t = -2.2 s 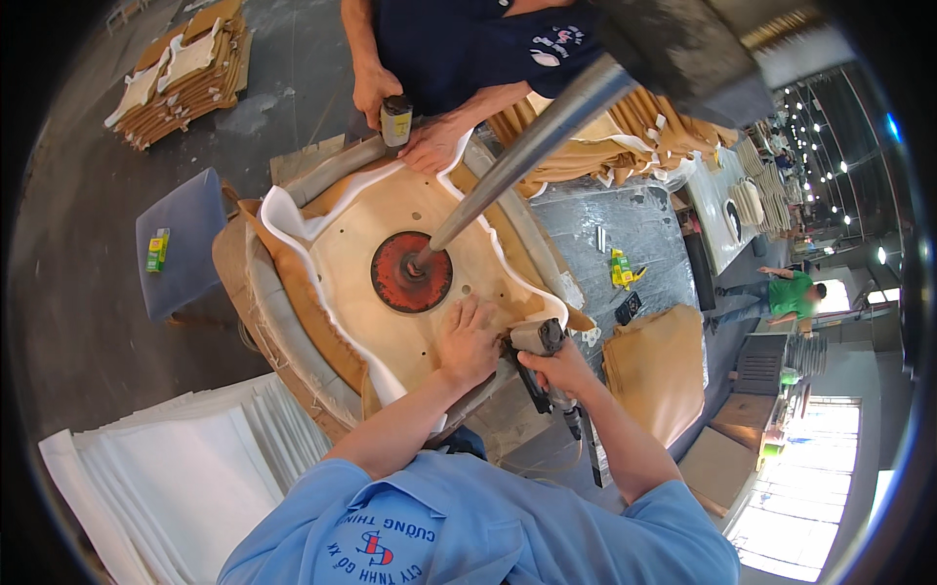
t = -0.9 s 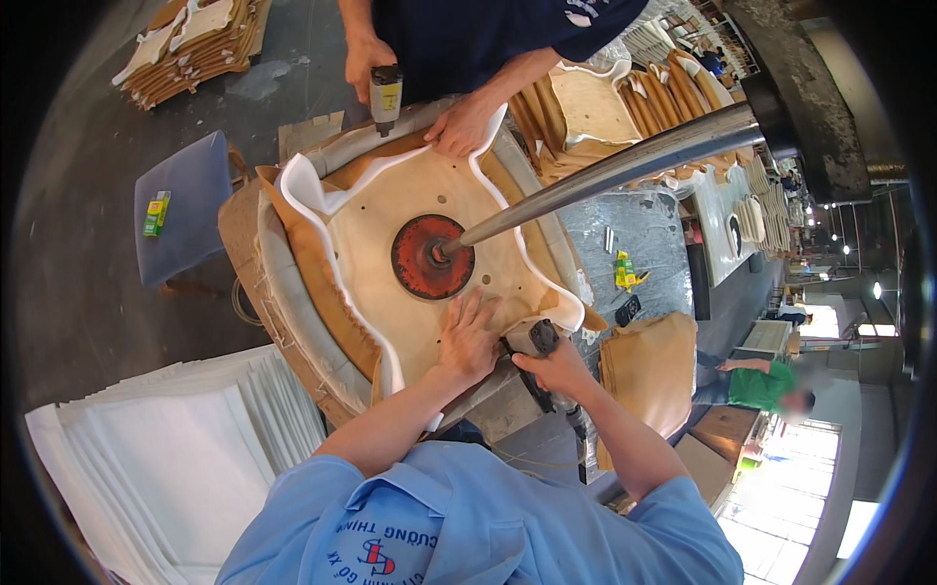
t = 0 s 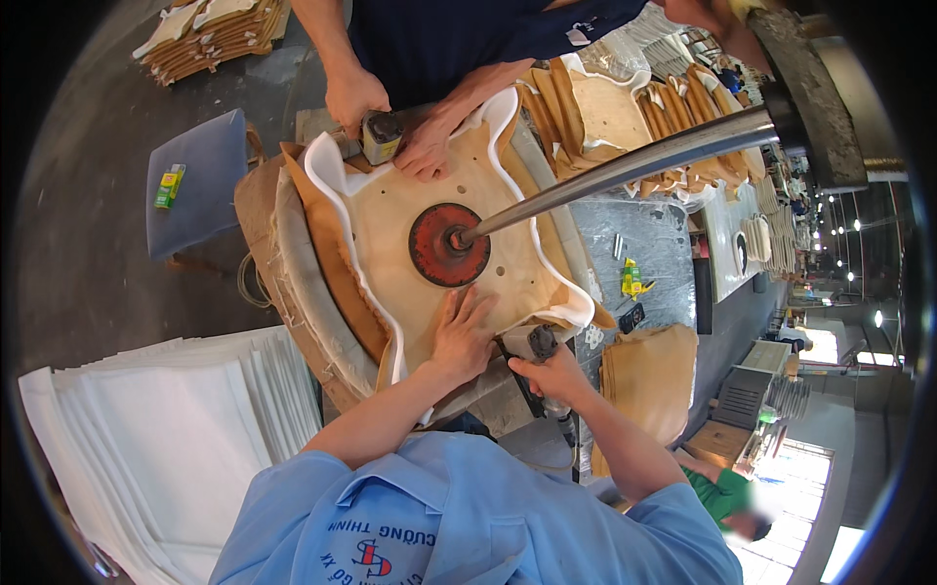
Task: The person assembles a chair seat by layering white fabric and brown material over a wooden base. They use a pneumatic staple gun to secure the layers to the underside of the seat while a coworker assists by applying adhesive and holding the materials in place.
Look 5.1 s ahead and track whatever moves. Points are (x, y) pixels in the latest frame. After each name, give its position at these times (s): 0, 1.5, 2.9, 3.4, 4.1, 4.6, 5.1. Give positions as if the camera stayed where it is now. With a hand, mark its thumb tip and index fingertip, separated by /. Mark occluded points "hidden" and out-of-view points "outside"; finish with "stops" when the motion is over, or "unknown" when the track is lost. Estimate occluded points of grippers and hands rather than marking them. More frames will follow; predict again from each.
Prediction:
grey pneumatic staple gun: (527, 348) (511, 362) (543, 424) (608, 343) (600, 320) (612, 321) (629, 324)
padded square seat mould: (432, 268) (432, 268) (432, 268) (432, 268) (437, 257) (442, 256) (417, 246)
left hand: (493, 347)/(490, 339) (482, 341)/(480, 339) (485, 465)/(495, 452) (472, 416)/(461, 377) (489, 413)/(475, 369) (494, 413)/(481, 381) (334, 363)/(300, 346)
right hand: (511, 362)/(519, 358) (490, 375)/(500, 381) (521, 427)/(530, 419) (599, 336)/(601, 337) (604, 300)/(601, 302) (603, 305)/(602, 303) (570, 243)/(571, 232)

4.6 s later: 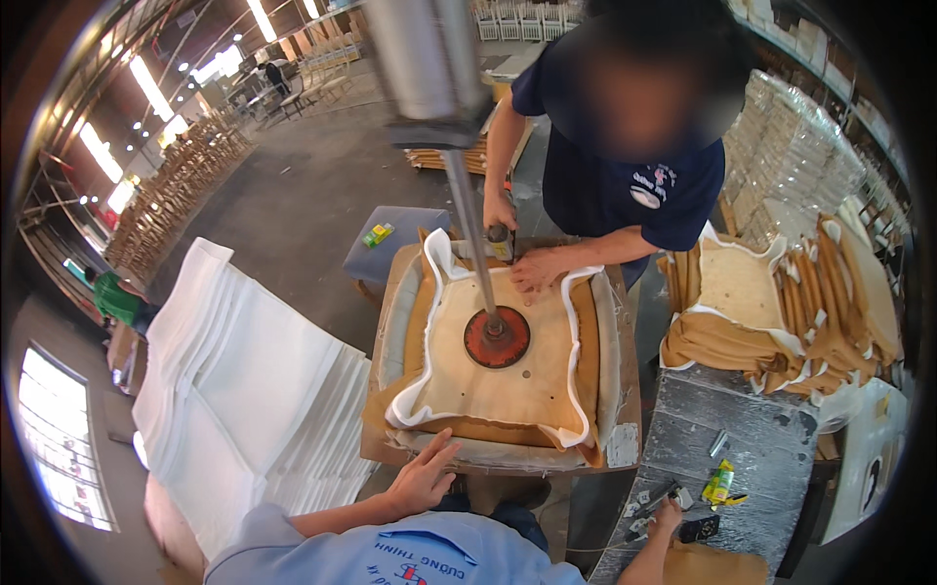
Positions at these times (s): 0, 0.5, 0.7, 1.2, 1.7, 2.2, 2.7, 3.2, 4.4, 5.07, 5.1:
left hand: (453, 479)/(459, 443) (382, 368)/(374, 349) (406, 367)/(390, 340) (396, 368)/(378, 342) stops
right hand: (666, 492)/(669, 492) (625, 392)/(635, 385) (624, 391)/(636, 387) (608, 389)/(620, 383) (611, 391)/(623, 381) (609, 391)/(622, 380) (610, 393)/(622, 383) (609, 393)/(623, 383) (599, 411)/(621, 406) (629, 564)/(629, 563) (631, 571)/(631, 570)

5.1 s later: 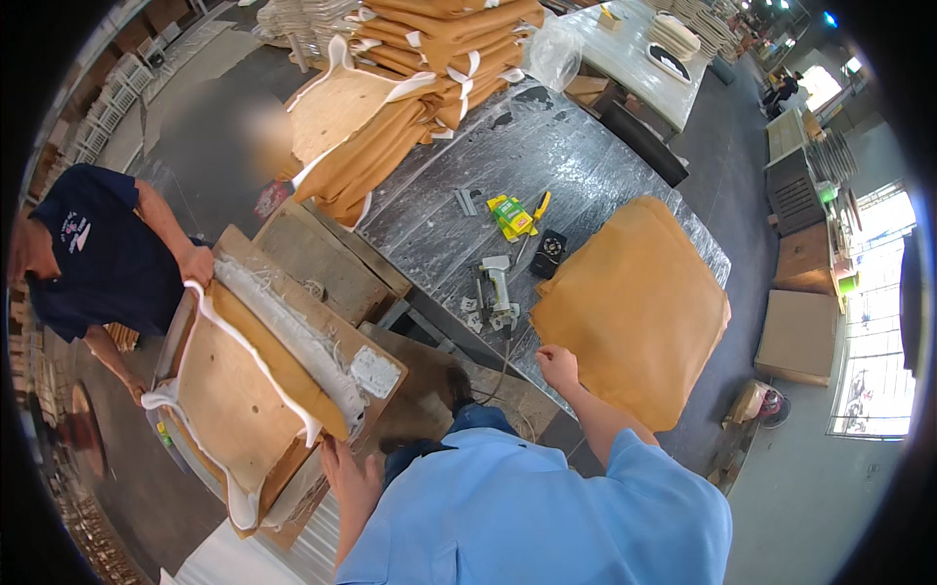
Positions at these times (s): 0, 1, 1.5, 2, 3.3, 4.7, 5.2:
padded square seat mould: (268, 386) (263, 384) (253, 371) (258, 396) (250, 428) (242, 391) (242, 388)
tan leather sheet: (635, 310) (631, 299) (629, 299) (631, 304) (608, 278) (651, 186) (632, 197)
left hand: (373, 459)/(338, 431) (372, 460)/(336, 424) (349, 424)/(315, 396) (351, 386)/(311, 362) (346, 421)/(308, 401) (347, 443)/(317, 419) (331, 478)/(304, 456)
right hand: (534, 352)/(537, 349) (543, 315)/(543, 305) (547, 306)/(545, 302) (566, 308)/(575, 300) (686, 235)/(678, 234) (714, 99)/(713, 93) (757, 75)/(757, 67)

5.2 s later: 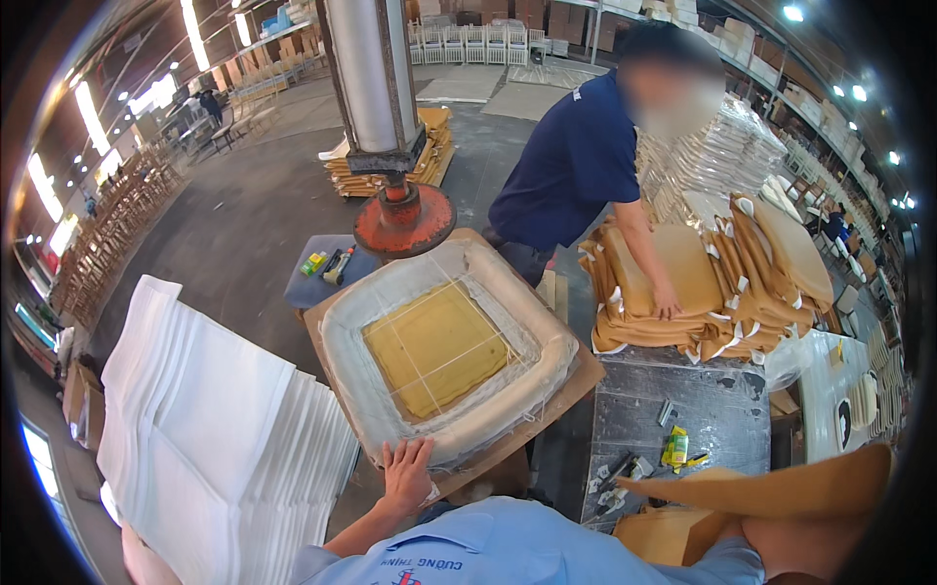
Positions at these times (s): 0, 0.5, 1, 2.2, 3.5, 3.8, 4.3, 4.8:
padded square seat mould: (439, 351) (447, 352) (421, 341) (421, 341) hidden hidden hidden hidden
tan leather sheet: (761, 493) (784, 446) (647, 420) (451, 243) (443, 361) (443, 361) (447, 359) (427, 355)
left hand: (422, 469)/(430, 438) (447, 467)/(447, 431) (398, 394)/(407, 403) (315, 197)/(322, 208) (319, 419)/(318, 413) (322, 417)/(321, 411) (413, 446)/(416, 421) (418, 446)/(426, 421)

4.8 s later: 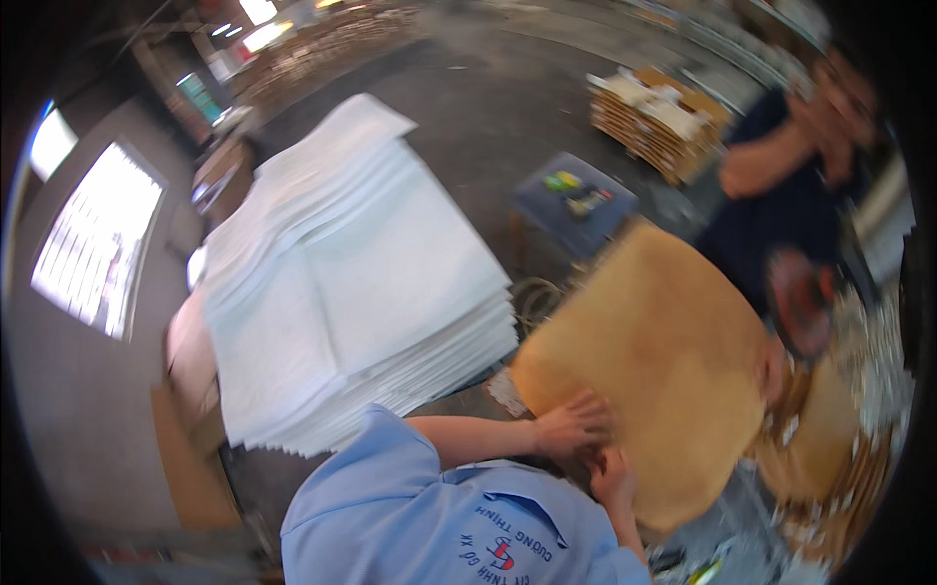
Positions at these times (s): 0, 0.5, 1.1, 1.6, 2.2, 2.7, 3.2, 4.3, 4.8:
tan leather sheet: (651, 373) (656, 326) stops
plywood seat board with white padding: (322, 164) (322, 164) (327, 161) (332, 169) (331, 172) (280, 162) (310, 194) (509, 255) (653, 297)
left hand: (588, 453)/(613, 437) (401, 340)/(388, 322) (305, 214)/(306, 191) (297, 224)/(301, 209) (305, 213)/(308, 198) (231, 120)/(234, 110) (219, 166)/(221, 140) (486, 104)/(497, 79) (544, 345)/(561, 349)
right hand: (589, 460)/(599, 457) (610, 457)/(617, 450) (601, 461)/(613, 455) (601, 461)/(610, 460) (602, 455)/(609, 452) (600, 461)/(607, 450) (596, 455)/(604, 449) (572, 384)/(556, 365) (717, 446)/(711, 418)

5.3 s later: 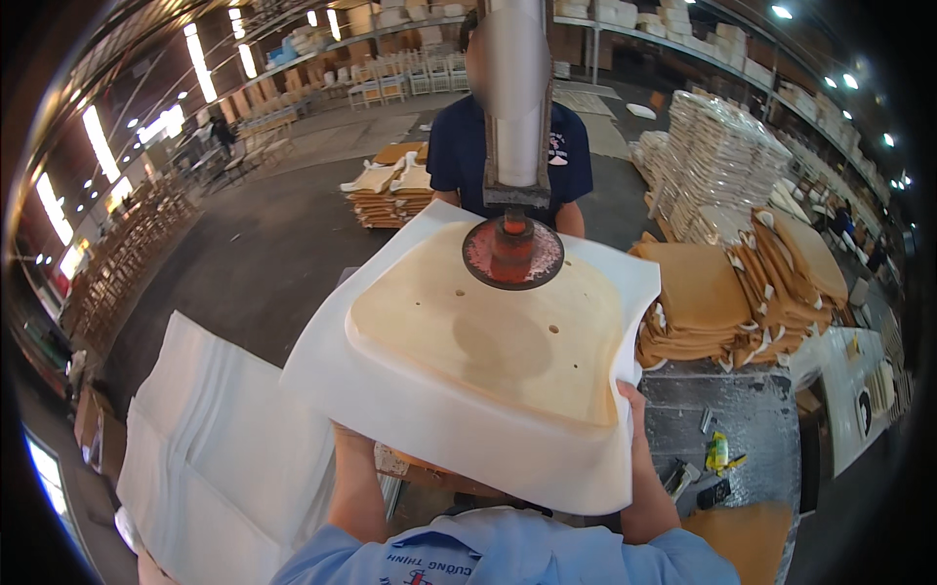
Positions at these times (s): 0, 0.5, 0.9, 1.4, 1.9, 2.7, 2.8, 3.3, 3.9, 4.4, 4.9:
plywood seat board with white padding: (490, 329) (498, 336) (507, 361) (506, 370) stops
left hand: (341, 363)/(365, 349) (344, 354)/(385, 344) (401, 402)/(402, 382) (403, 409)/(402, 383) (406, 413)/(408, 395) (413, 419)/(401, 412) (412, 418)/(395, 411) (389, 401)/(390, 404) (393, 392)/(397, 396) (393, 394)/(395, 395) (388, 381)/(382, 396)
right hand: (617, 384)/(589, 372) (611, 403)/(610, 396) (599, 418)/(606, 405) (596, 423)/(608, 407) (589, 423)/(610, 408) (593, 430)/(620, 419) (589, 431)/(617, 421) (591, 430)/(610, 433) (602, 428)/(609, 429) (602, 430)/(613, 431) (590, 423)/(607, 426)

